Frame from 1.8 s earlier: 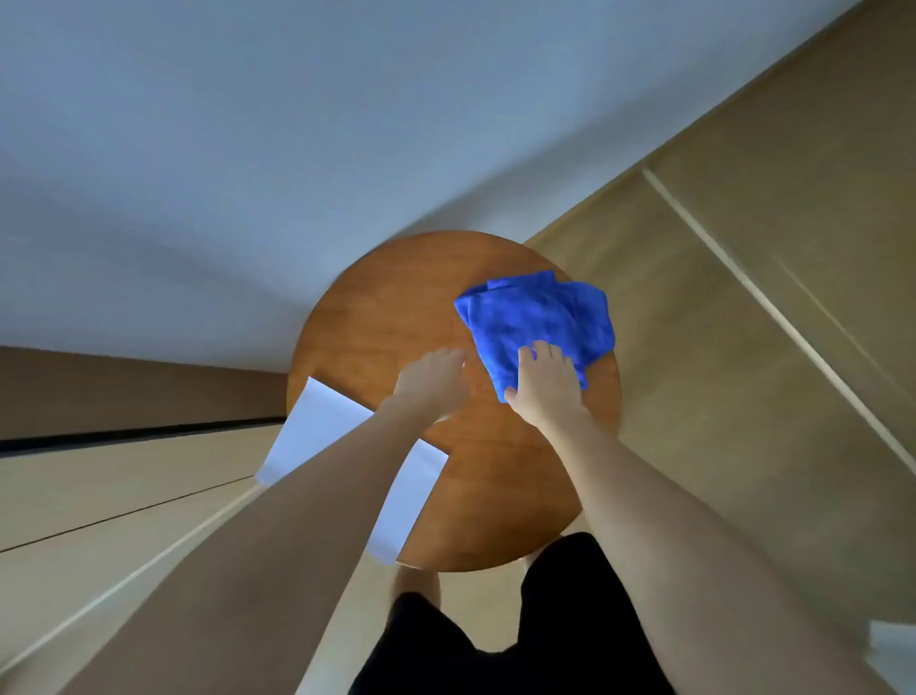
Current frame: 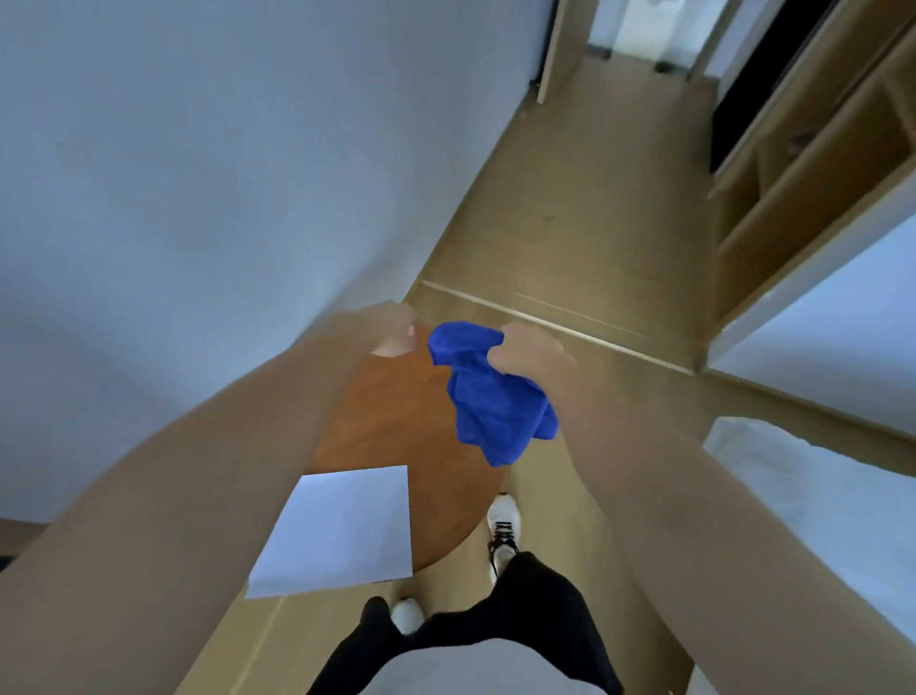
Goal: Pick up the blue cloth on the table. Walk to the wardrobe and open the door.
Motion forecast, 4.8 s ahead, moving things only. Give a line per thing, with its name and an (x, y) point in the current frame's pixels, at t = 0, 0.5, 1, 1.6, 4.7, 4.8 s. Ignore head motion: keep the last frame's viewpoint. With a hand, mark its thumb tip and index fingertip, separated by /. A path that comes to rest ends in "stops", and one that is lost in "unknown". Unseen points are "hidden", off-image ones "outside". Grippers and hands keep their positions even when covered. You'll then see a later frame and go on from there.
blue cloth: (494, 397) (658, 497) (762, 488) (718, 392) (689, 73) (693, 74)
right hand: (505, 357)/(502, 356) (651, 469)/(672, 448) (757, 467)/(765, 448) (727, 381)/(730, 374) (695, 67)/(698, 70) (700, 67)/(702, 72)

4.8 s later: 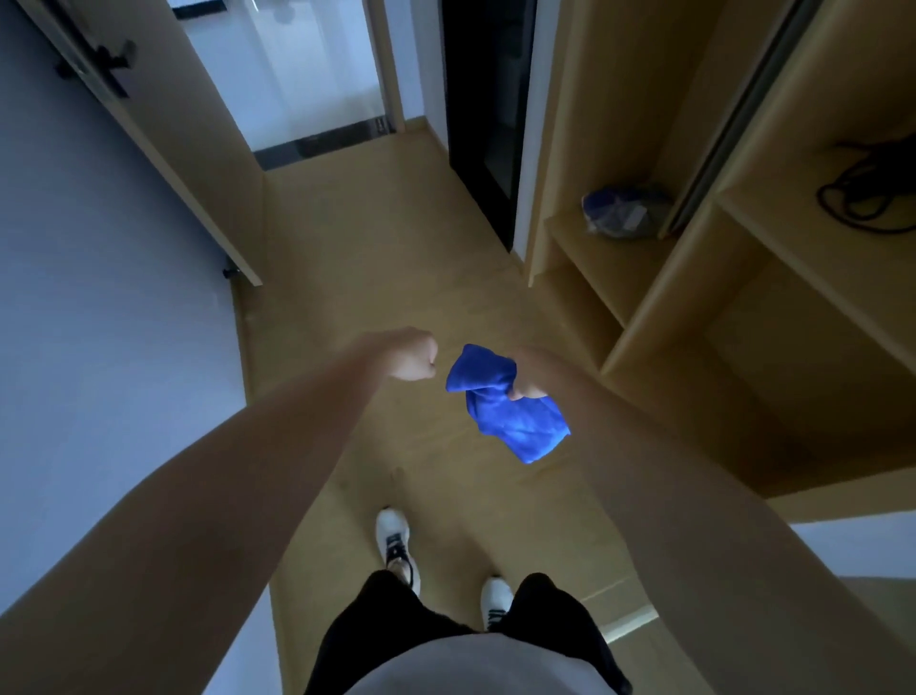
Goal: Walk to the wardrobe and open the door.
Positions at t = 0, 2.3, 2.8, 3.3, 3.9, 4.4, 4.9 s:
blue cloth: (505, 407) (787, 234) outside outside (900, 246) (899, 264) (899, 264)
full-length framed mirror: (747, 112) (747, 112) (747, 112) (747, 112) (747, 112) (747, 112) outside
left hand: (428, 369)/(422, 373) (792, 155)/(791, 167) (900, 121)/(891, 120) (851, 201)/(841, 198) (848, 178)/(836, 176) (779, 110)/(768, 120) (714, 21)/(700, 20)
right hand: (510, 395)/(512, 385) (803, 218)/(828, 225) outside (884, 275)/(900, 261) (870, 261)/(871, 265) (853, 153)/(842, 155) (773, 30)/(780, 23)

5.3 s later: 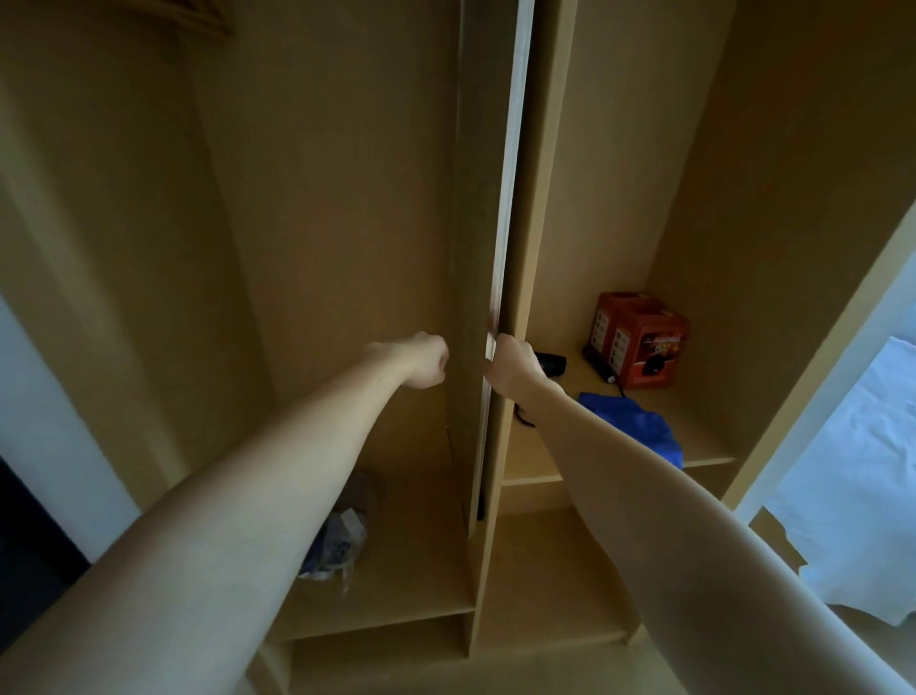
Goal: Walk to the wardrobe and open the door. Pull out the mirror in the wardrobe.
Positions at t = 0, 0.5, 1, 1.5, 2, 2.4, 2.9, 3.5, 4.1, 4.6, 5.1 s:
full-length framed mirror: (490, 251) (487, 246) (496, 258) (515, 270) (534, 285) (547, 312) (558, 315) (557, 310) (553, 292) (540, 267) (538, 260)
left hand: (439, 373)/(440, 376) (436, 377)/(437, 379) (445, 394)/(447, 392) (466, 418)/(465, 404) (488, 465)/(478, 429) (503, 501)/(486, 455) (516, 510)/(507, 489) (544, 506)/(538, 502) (498, 467)/(491, 468) (477, 444)/(473, 450) (461, 441)/(468, 446)
right hand: (482, 358)/(492, 355) (488, 371)/(491, 364) (496, 393)/(501, 378) (502, 420)/(503, 416) (528, 475)/(522, 463) (545, 514)/(541, 495) (566, 523)/(558, 496) (645, 499)/(629, 470) (662, 460)/(669, 454) (609, 467)/(618, 416) (613, 477)/(601, 420)

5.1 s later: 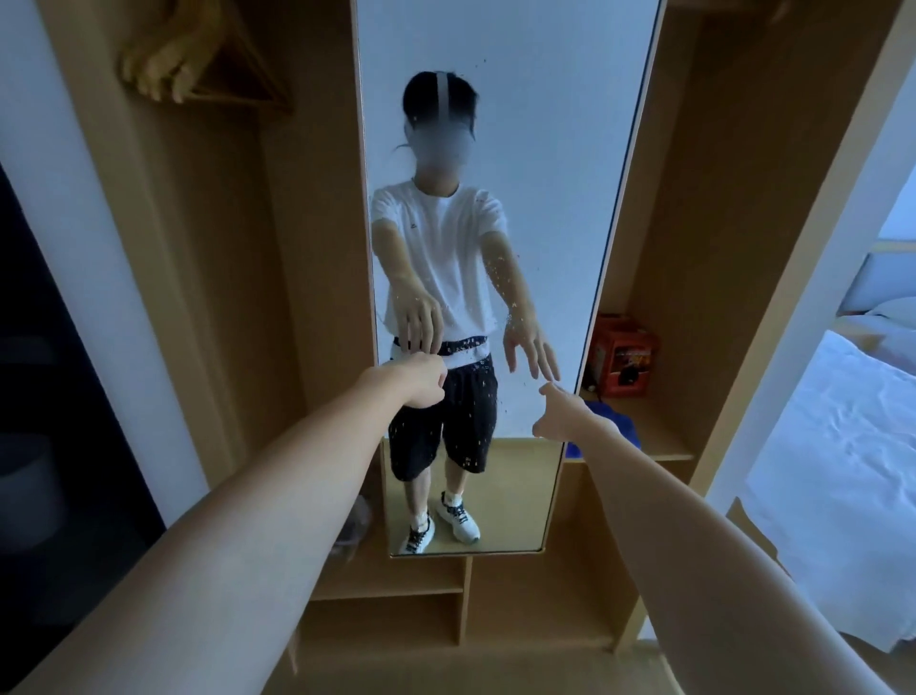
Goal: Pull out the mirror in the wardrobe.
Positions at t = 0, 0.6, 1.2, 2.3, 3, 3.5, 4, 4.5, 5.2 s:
full-length framed mirror: (494, 272) (487, 284) (485, 290) (479, 277) (479, 272) (474, 286) stops
left hand: (426, 390)/(429, 392) (407, 341)/(406, 344) (411, 305)/(384, 254) (396, 294)/(388, 239) (405, 301)/(405, 278) (472, 371)/(476, 365) (572, 402)/(574, 397) (585, 403)/(580, 400) (582, 392)/(582, 394)
right hand: (544, 432)/(543, 394) (555, 377)/(554, 339) (547, 328)/(562, 275) (539, 323)/(544, 268) (538, 331)/(539, 293) (560, 405)/(560, 394) (624, 424)/(619, 409) (602, 445)/(598, 414) (624, 409)/(619, 405)

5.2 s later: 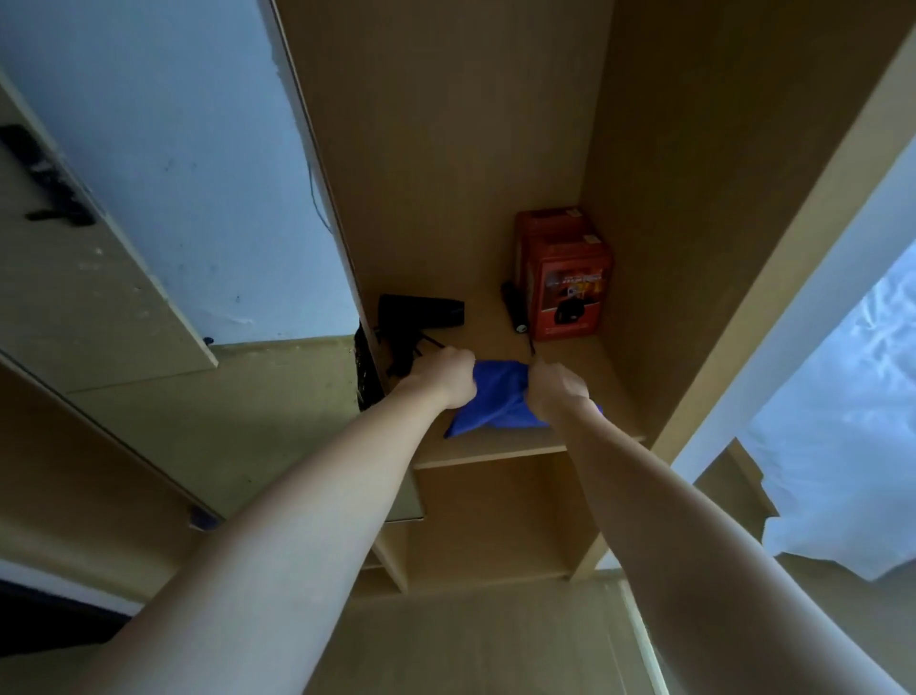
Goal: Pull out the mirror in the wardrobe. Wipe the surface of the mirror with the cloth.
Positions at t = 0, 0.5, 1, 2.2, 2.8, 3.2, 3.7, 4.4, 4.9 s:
blue cloth: (505, 397) (498, 497) (334, 592) outside hidden hidden hidden hidden hidden
full-length framed mirror: (186, 272) (186, 272) (186, 272) (186, 272) (214, 253) (250, 224) (252, 204) (256, 189) (260, 190)
left hand: (464, 375)/(464, 379) (437, 422)/(436, 420) (231, 483)/(230, 488) outside outside outside outside outside outside
right hand: (540, 385)/(538, 374) (515, 455)/(528, 434) (354, 512)/(389, 507) outside unknown

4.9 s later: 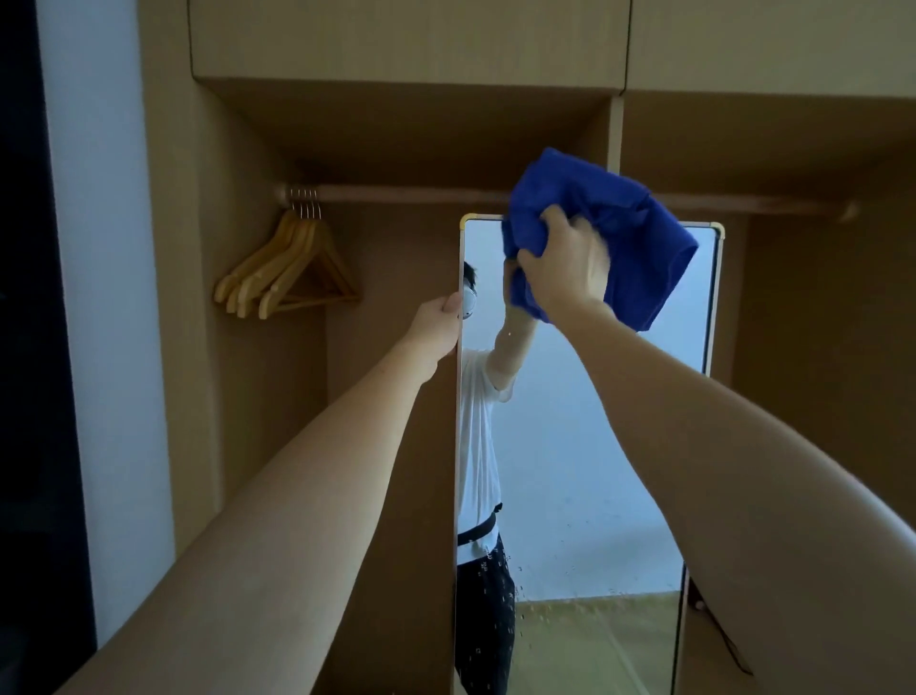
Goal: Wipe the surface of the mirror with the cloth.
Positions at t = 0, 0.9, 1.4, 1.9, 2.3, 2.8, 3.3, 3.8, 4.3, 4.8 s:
blue cloth: (601, 241) (574, 280) (588, 267) (606, 253) (613, 246) (602, 275) (607, 294) (635, 284) (649, 271) (674, 242)
left hand: (457, 293)/(462, 302) (459, 297)/(454, 303) (459, 295)/(457, 306) (455, 293)/(459, 311) (457, 293)/(465, 321) (459, 295)/(461, 327) (458, 301)/(471, 343) (452, 304)/(462, 346) stops
right hand: (532, 247)/(544, 229) (519, 316)/(526, 295) (532, 304)/(538, 278) (542, 277)/(549, 249) (555, 257)/(564, 233) (550, 293)/(554, 276) (550, 316)/(561, 296) (576, 313)/(580, 283) (589, 294)/(590, 259) (630, 261)/(634, 222)

